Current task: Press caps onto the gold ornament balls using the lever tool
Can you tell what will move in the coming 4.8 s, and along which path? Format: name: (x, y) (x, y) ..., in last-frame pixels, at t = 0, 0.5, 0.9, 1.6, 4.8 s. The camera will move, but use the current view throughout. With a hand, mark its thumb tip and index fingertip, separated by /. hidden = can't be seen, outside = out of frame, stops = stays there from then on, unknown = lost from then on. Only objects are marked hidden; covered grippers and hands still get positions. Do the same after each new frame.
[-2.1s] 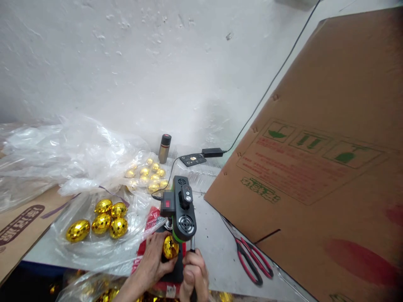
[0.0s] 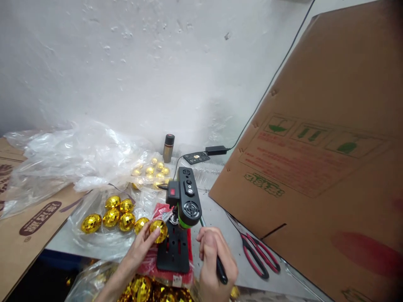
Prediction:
press lever with black grip: (214, 253) (214, 258) (207, 258) (206, 259) hidden
gold faceted ornament ball: (158, 231) (173, 239) (175, 241) (176, 242) (143, 212)
left hand: (158, 226)/(159, 221) (174, 247)/(174, 229) (177, 251)/(177, 235) (177, 251)/(177, 236) (117, 214)/(121, 200)
right hand: (207, 235)/(197, 252) (206, 241)/(197, 255) (204, 250)/(193, 265) (202, 254)/(190, 263) unknown

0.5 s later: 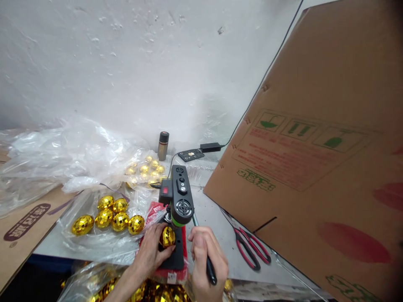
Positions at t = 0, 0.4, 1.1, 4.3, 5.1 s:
gold faceted ornament ball: (167, 237) (170, 238) (170, 239) (136, 211) (136, 211)
left hand: (169, 245)/(168, 227) (172, 248)/(171, 233) (172, 248)/(172, 233) (109, 214)/(113, 200) (114, 202)/(118, 198)
right hand: (197, 238)/(188, 252) (196, 247)/(185, 262) (194, 250)/(182, 260) unknown

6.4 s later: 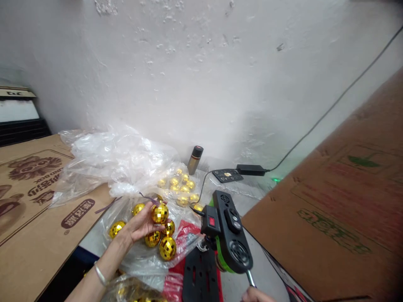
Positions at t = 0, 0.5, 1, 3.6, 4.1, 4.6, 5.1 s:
gold faceted ornament ball: (159, 213) (190, 274) (192, 270) (203, 274) stops
left hand: (162, 200)/(166, 207) (195, 281)/(191, 260) (193, 281)/(193, 256) (204, 288)/(203, 267) stops

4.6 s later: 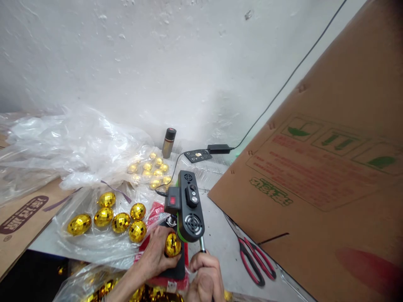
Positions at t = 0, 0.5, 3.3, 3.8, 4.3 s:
gold faceted ornament ball: hidden hidden (156, 183) (156, 201) (156, 231)
left hand: (174, 256)/(173, 240) (174, 254)/(173, 239) (159, 174)/(164, 173) unknown

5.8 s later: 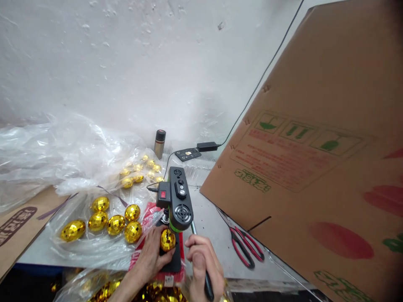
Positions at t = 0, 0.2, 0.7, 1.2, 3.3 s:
press lever with black grip: (201, 260) (198, 260) (197, 258) (197, 259) (203, 227)
left hand: (170, 248)/(169, 231) (170, 250)/(169, 232) (170, 250)/(169, 233) (170, 249)/(169, 234) (124, 203)/(132, 201)
right hand: (198, 251)/(185, 262) (196, 254)/(184, 267) (194, 255)/(181, 264) (195, 255)/(181, 264) (124, 212)/(120, 211)

